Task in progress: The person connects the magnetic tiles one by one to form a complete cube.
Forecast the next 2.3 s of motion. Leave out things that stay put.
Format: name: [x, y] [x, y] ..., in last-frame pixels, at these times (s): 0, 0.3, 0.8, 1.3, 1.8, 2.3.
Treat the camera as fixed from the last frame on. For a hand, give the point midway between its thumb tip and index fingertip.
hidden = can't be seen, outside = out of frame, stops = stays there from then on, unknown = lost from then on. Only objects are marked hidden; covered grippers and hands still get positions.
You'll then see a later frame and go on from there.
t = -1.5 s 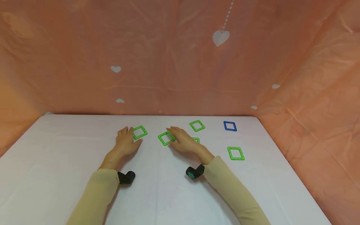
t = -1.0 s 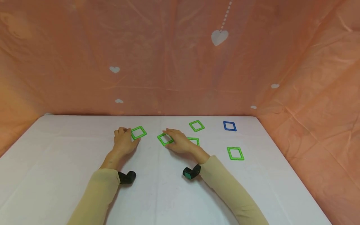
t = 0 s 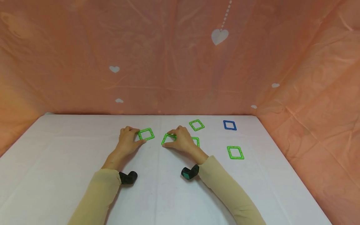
green square magnetic tile: [146, 134] [150, 136] [157, 138] [162, 140] stops
green square magnetic tile: [169, 140] [170, 139] [172, 139] [175, 137] [176, 136] [178, 138]
left hand: [139, 135] [143, 137] [150, 139] [156, 140] [158, 141] [159, 140]
right hand: [163, 140] [164, 140] [167, 137] [171, 133] [174, 133] [178, 135]

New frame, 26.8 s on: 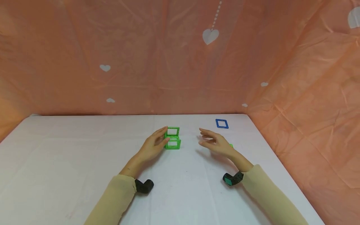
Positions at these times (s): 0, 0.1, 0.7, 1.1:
right hand: [198, 136] [201, 137] [218, 145] [220, 149]

